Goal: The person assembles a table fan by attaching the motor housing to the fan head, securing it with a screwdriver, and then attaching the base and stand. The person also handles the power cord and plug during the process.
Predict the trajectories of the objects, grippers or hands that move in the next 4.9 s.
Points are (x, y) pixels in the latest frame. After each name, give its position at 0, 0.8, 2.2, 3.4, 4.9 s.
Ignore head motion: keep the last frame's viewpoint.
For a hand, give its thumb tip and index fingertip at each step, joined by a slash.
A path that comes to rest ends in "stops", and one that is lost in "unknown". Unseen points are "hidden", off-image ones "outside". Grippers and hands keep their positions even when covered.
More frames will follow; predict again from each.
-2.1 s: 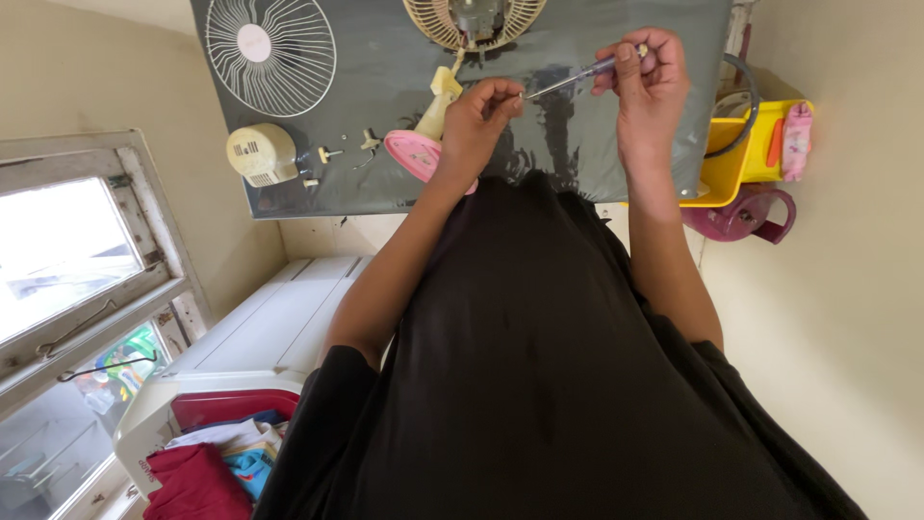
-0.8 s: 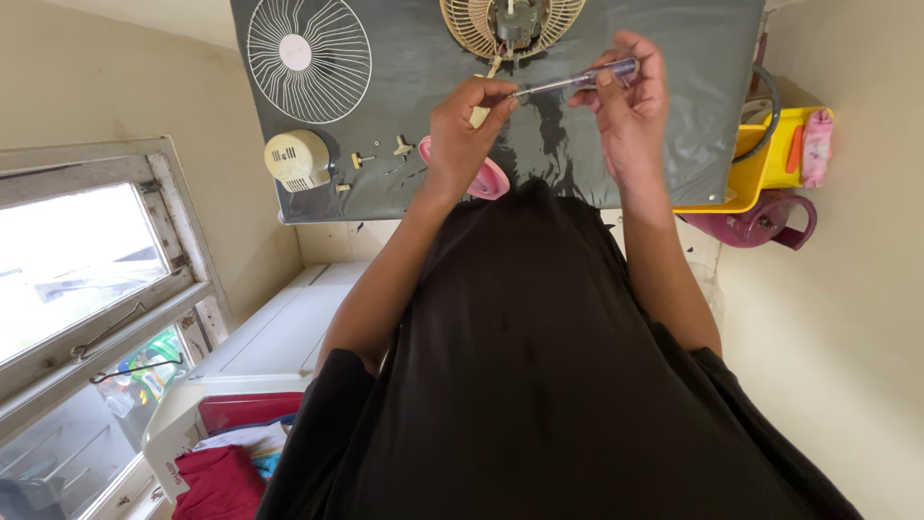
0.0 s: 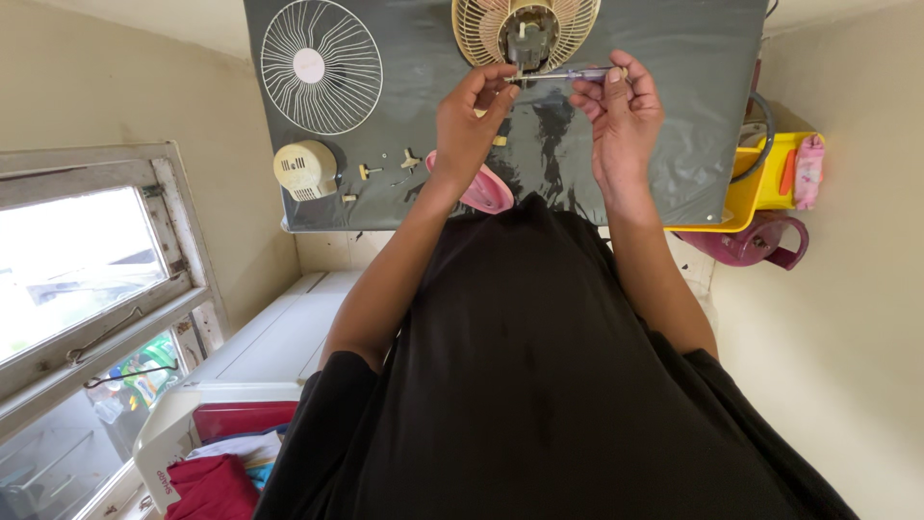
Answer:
purple-handled screwdriver: (573, 75) (593, 37) (580, 72) (563, 76) (553, 72)
fan head with cream grille and motor: (527, 29) (524, 34) (533, 63) stops
small metal screw: (513, 78) (535, 35) hidden hidden hidden
left hand: (513, 89)/(511, 68) (529, 51)/(511, 19) (527, 113)/(516, 75) (532, 117)/(523, 80) (530, 118)/(525, 80)
right hand: (616, 71)/(615, 54) (639, 38)/(640, 22) (618, 61)/(623, 38) (589, 66)/(591, 37) (558, 56)/(573, 43)

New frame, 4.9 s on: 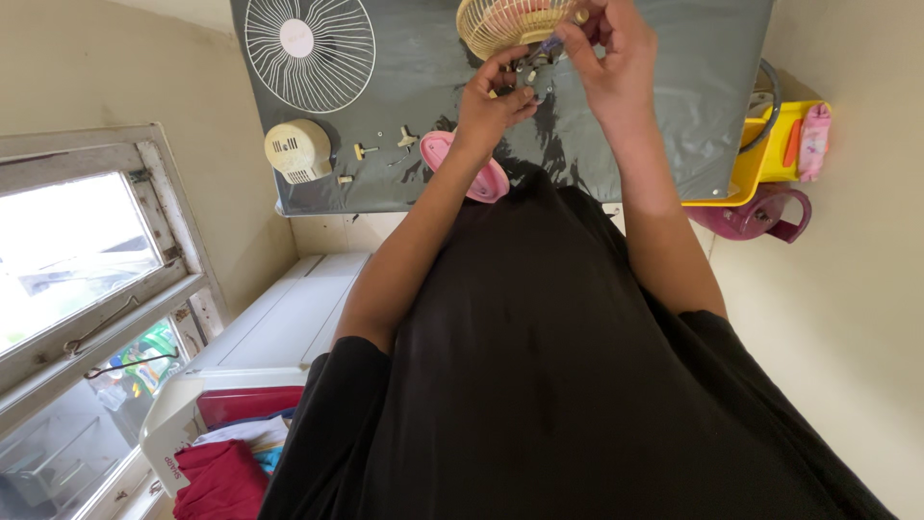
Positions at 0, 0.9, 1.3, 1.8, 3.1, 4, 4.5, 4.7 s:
fan head with cream grille and motor: (528, 39) (527, 37) (530, 33) (533, 23) stops
right hand: (561, 24)/(577, 9) (543, 27)/(563, 14) (557, 32)/outside (549, 23)/outside (545, 29)/(548, 11) (545, 32)/(565, 16) (546, 39)/(537, 6) (546, 47)/(542, 22)

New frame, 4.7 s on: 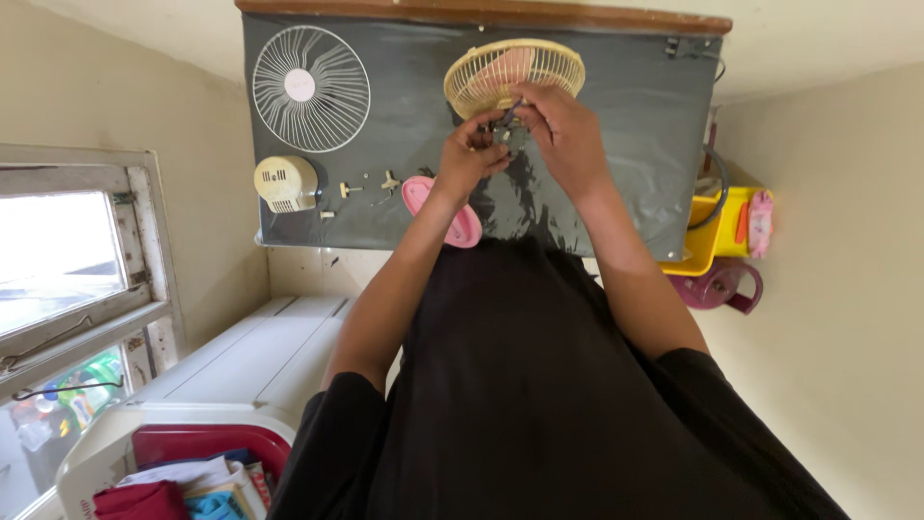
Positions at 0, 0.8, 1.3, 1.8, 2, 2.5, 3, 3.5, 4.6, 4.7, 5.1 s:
purple-handled screwdriver: (513, 108) (513, 120) (532, 124) (527, 121) (524, 122) (516, 123) (523, 122) (533, 132) (521, 114) stops
right hand: (521, 110)/(518, 89) (520, 117)/(523, 100) (531, 130)/(537, 115) (520, 130)/(531, 120) (515, 130)/(531, 121) (506, 130)/(516, 115) (507, 130)/(529, 125) (515, 141)/(526, 118) (498, 118)/(530, 113) (497, 118)/(529, 114) (507, 110)/(531, 107)

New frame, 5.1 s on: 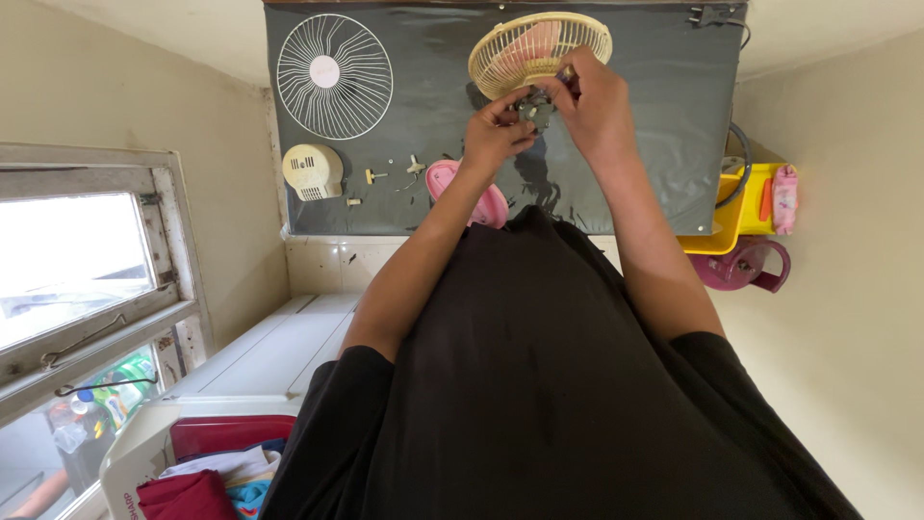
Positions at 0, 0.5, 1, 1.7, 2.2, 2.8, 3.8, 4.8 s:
purple-handled screwdriver: (560, 78) (598, 61) (563, 101) (564, 92) (564, 83) (564, 82) (584, 120) (603, 170)
fan head with cream grille and motor: (537, 68) (536, 60) (537, 53) (534, 48) (534, 40) (533, 39) (531, 56) (531, 56)
left hand: (530, 127)/(527, 91) (527, 110)/(522, 75) (529, 97)/(524, 64) (533, 76)/(527, 53) (533, 64)/(528, 43) (532, 63)/(525, 40) (563, 145)/(560, 124) (573, 171)/(585, 165)
right hand: (540, 78)/(564, 73) (611, 54)/(613, 48) (547, 114)/(555, 76) (545, 95)/(550, 61) (546, 84)/(551, 51) (545, 84)/(550, 49) (612, 80)/(604, 59) (630, 182)/(635, 168)

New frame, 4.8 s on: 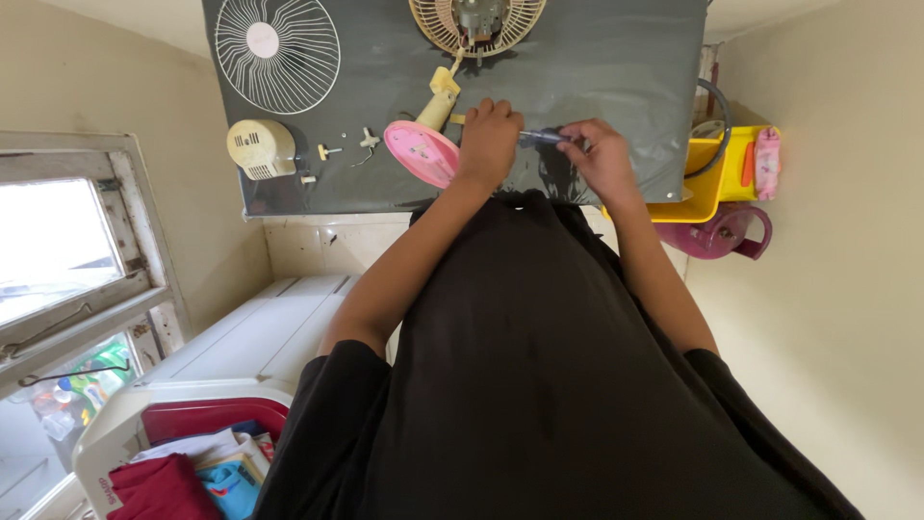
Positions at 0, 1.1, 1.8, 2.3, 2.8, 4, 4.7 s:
purple-handled screwdriver: (534, 136) (537, 146) (536, 140) (533, 134) (502, 136) (514, 144) (514, 144)
pink fan base with cream stand: (429, 143) (429, 143) (429, 143) (429, 143) (394, 144) (420, 152) (440, 151)
left hand: (505, 138)/(516, 131) (517, 150)/(521, 137) (521, 149)/(527, 132) (501, 138)/(511, 119) (357, 128)/(344, 108) (359, 167)/(355, 147) (380, 163)/(383, 141)
right hand: (562, 147)/(566, 132) (566, 153)/(567, 140) (567, 150)/(569, 131) (540, 132)/(542, 111) (451, 146)/(450, 126) (432, 160)/(437, 156) (446, 164)/(454, 158)

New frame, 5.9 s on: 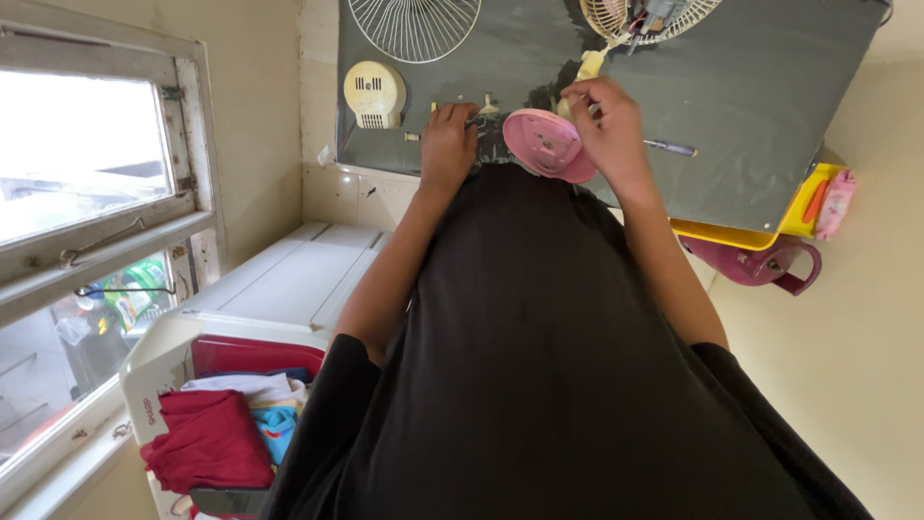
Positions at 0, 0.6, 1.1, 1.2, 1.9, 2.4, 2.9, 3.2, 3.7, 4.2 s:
left hand: (473, 128)/(475, 108) (475, 122)/(474, 104) (496, 103)/(500, 90) (506, 97)/(508, 84) (558, 89)/(561, 85) (557, 98)/(565, 96) (510, 104)/(514, 91) (432, 115)/(439, 102) (401, 121)/(402, 98) (401, 119)/(391, 98)
right hand: (574, 98)/(570, 94) (588, 100)/(582, 97) (584, 128)/(587, 108) (579, 130)/(584, 109) (582, 131)/(591, 122) (594, 131)/(598, 122) (610, 93)/(611, 90) (551, 78)/(552, 70) (433, 116)/(431, 110) (446, 116)/(441, 102)

